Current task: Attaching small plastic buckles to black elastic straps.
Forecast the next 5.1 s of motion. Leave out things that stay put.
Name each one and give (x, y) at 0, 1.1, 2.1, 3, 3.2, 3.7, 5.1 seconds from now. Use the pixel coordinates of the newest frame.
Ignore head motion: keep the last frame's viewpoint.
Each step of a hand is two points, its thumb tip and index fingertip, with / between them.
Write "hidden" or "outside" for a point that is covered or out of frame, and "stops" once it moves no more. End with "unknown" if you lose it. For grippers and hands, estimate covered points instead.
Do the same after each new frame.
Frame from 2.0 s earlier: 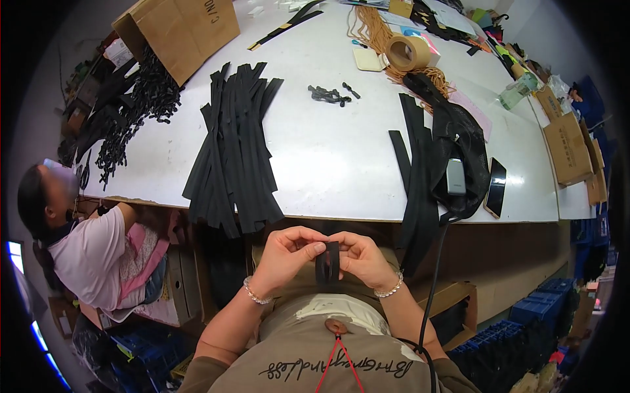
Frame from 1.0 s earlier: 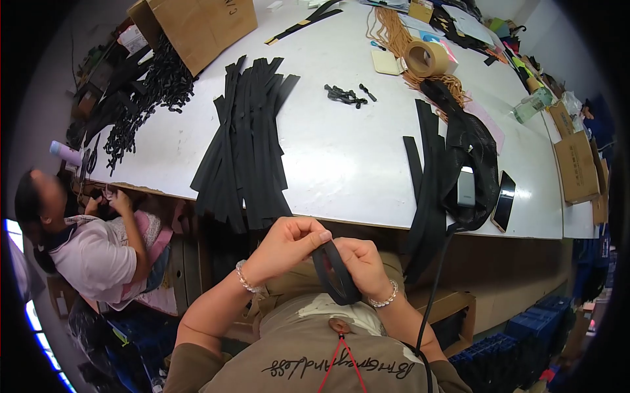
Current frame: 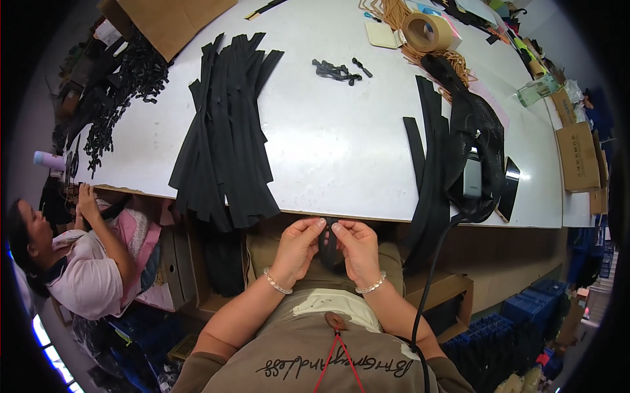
black strap with small buckle: (331, 246) (332, 242) (334, 275) (326, 286) (327, 281) (321, 302) (322, 260)
left hand: (321, 224)/(324, 222) (327, 222)/(329, 223) (323, 259)/(328, 250) (323, 251)/(322, 262) (320, 245)/(322, 256) (321, 264)/(323, 275) (317, 250)/(325, 241)
right hand: (337, 228)/(337, 225) (342, 224)/(341, 222) (343, 253)/(339, 244) (324, 267)/(323, 269) (323, 266)/(321, 268) (325, 288)/(324, 288) (330, 269)/(326, 267)

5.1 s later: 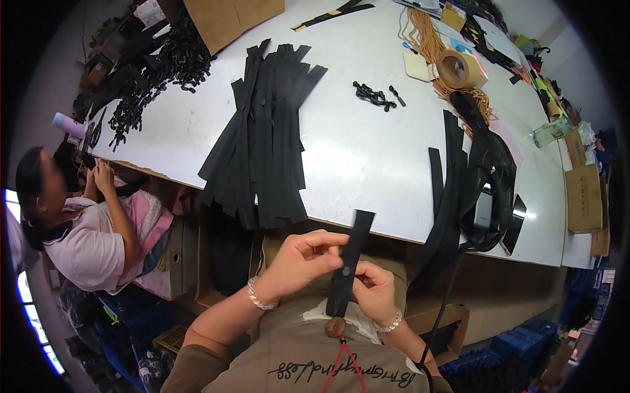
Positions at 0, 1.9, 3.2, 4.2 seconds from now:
black strap with small buckle: (348, 265) (224, 88) (281, 100) (281, 100)
left hand: (341, 256)/(349, 249) (229, 84)/(230, 82) (390, 195)/(394, 188) (440, 213)/(438, 209)
right hand: (347, 278)/(343, 275) (348, 278)/(344, 270) (447, 267)/(460, 259) (434, 262)/(448, 244)

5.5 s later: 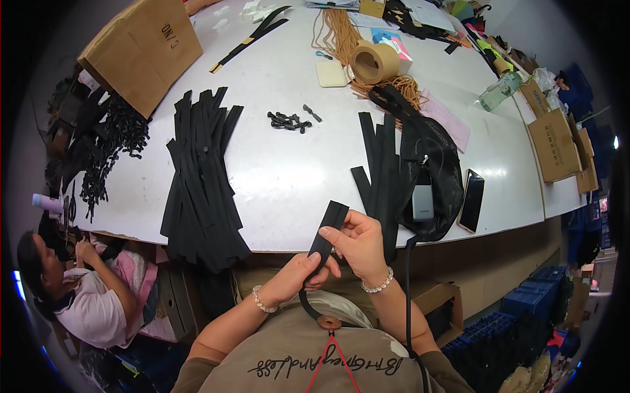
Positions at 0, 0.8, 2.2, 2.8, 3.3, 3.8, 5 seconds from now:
black strap: (317, 257) (297, 254) (318, 266) (317, 270) (312, 234) (313, 213) (327, 258)
small black plastic buckle: (312, 113) (312, 113) (312, 113) (312, 113) (312, 113) (312, 113) (306, 212)
left hand: (319, 253)/(338, 278) (237, 258)/(243, 247) (317, 251)/(319, 235) (316, 228)/(322, 245) (296, 205)/(307, 215) (296, 190)/(305, 195) (301, 204)/(307, 196)
right hand: (327, 229)/(328, 225) (354, 248)/(357, 242) (340, 229)/(330, 234) (322, 241)/(329, 247) (341, 221)/(329, 223) (313, 219)/(321, 207) (334, 228)/(329, 227)

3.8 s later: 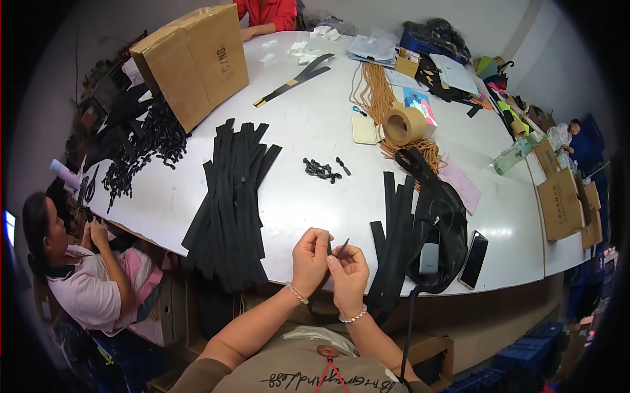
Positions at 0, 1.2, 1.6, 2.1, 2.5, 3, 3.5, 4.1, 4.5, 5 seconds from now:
black strap: (333, 255) (339, 296) (333, 308) (333, 313) (334, 314) (335, 318) (334, 319) (333, 319) (327, 314) (324, 300)
small black plastic buckle: (343, 166) (326, 254) (328, 274) (327, 276) (329, 280) (331, 284) (330, 286) (331, 290) (337, 280) (320, 264)
left hand: (321, 233)/(328, 239) (324, 246)/(329, 240) (325, 270)/(337, 269) (321, 276)/(330, 267) (325, 282)/(332, 273) (325, 286)/(334, 279) (324, 290)/(331, 281) (326, 292)/(334, 285) (320, 285)/(326, 273) (308, 264)/(317, 262)
right hand: (331, 261)/(340, 251) (349, 271)/(345, 270) (335, 285)/(330, 284) (338, 293)/(333, 291) (339, 292)/(335, 295) (340, 293)/(336, 301) (336, 294)/(330, 301) (337, 293)/(330, 301) (339, 288)/(333, 292) (342, 284)/(338, 276)

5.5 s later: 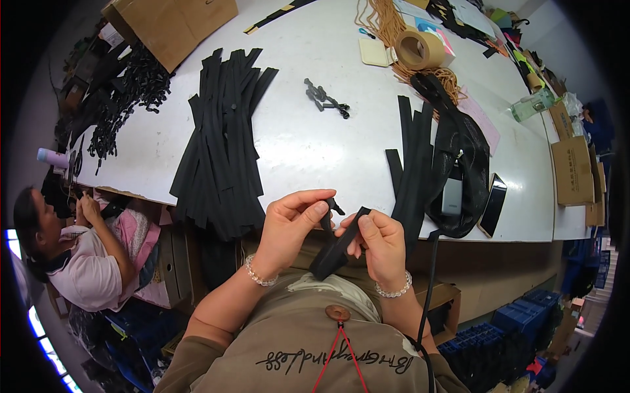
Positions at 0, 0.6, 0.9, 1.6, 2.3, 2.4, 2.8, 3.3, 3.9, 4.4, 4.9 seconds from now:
black strap: (333, 252) (326, 261) (323, 261) (323, 260) (321, 259) (321, 259) (321, 264) (325, 260) (315, 246) (316, 246) (311, 249)
small black plastic buckle: (334, 204) (336, 220) (335, 224) (334, 228) (336, 223) (334, 221) (332, 226) (332, 222) (333, 213) (328, 219) (330, 219)
left hand: (324, 207)/(330, 194) (327, 220)/(336, 214) (328, 220)/(335, 216) (327, 226)/(334, 222) (331, 238)/(337, 218) (331, 237)/(333, 215) (332, 241)/(326, 229) (334, 239)/(336, 237) outside outside outside
right hand: (360, 219)/(348, 224) (347, 231)/(345, 241) (343, 236)/(350, 250) (341, 236)/(347, 248) (344, 235)/(341, 235) (344, 233)/(341, 228) (340, 240)/(337, 223) (344, 238)/(341, 225) (345, 229)/(342, 219) (339, 235)/(337, 224) (342, 235)/(340, 226)

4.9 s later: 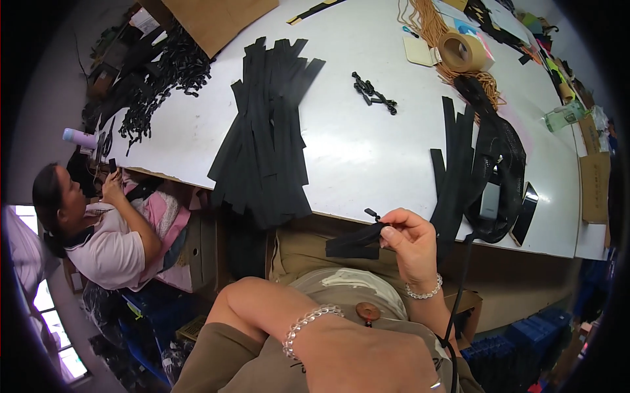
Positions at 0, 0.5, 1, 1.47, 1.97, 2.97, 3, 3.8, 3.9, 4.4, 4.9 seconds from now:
black strap: (352, 243) (357, 240) (366, 244) (364, 243) (362, 241) (364, 251) (364, 251) (350, 253) stops
small black plastic buckle: (373, 214) (369, 213) (372, 217) (380, 219) (371, 224) (368, 236) (368, 237) (354, 229) stops
left hand: outside outside (369, 235)/(372, 227) (375, 229)/(382, 213) (365, 229)/(373, 216) (360, 243)/(360, 234) (360, 244)/(360, 237) (347, 233)/(352, 232) stops
right hand: (384, 231)/(382, 221) (380, 231)/(376, 221) (384, 237)/(382, 226) (386, 231)/(391, 215) (376, 236)/(375, 236) (375, 244)/(373, 245) (375, 245)/(373, 246) (361, 234)/(360, 234) stops

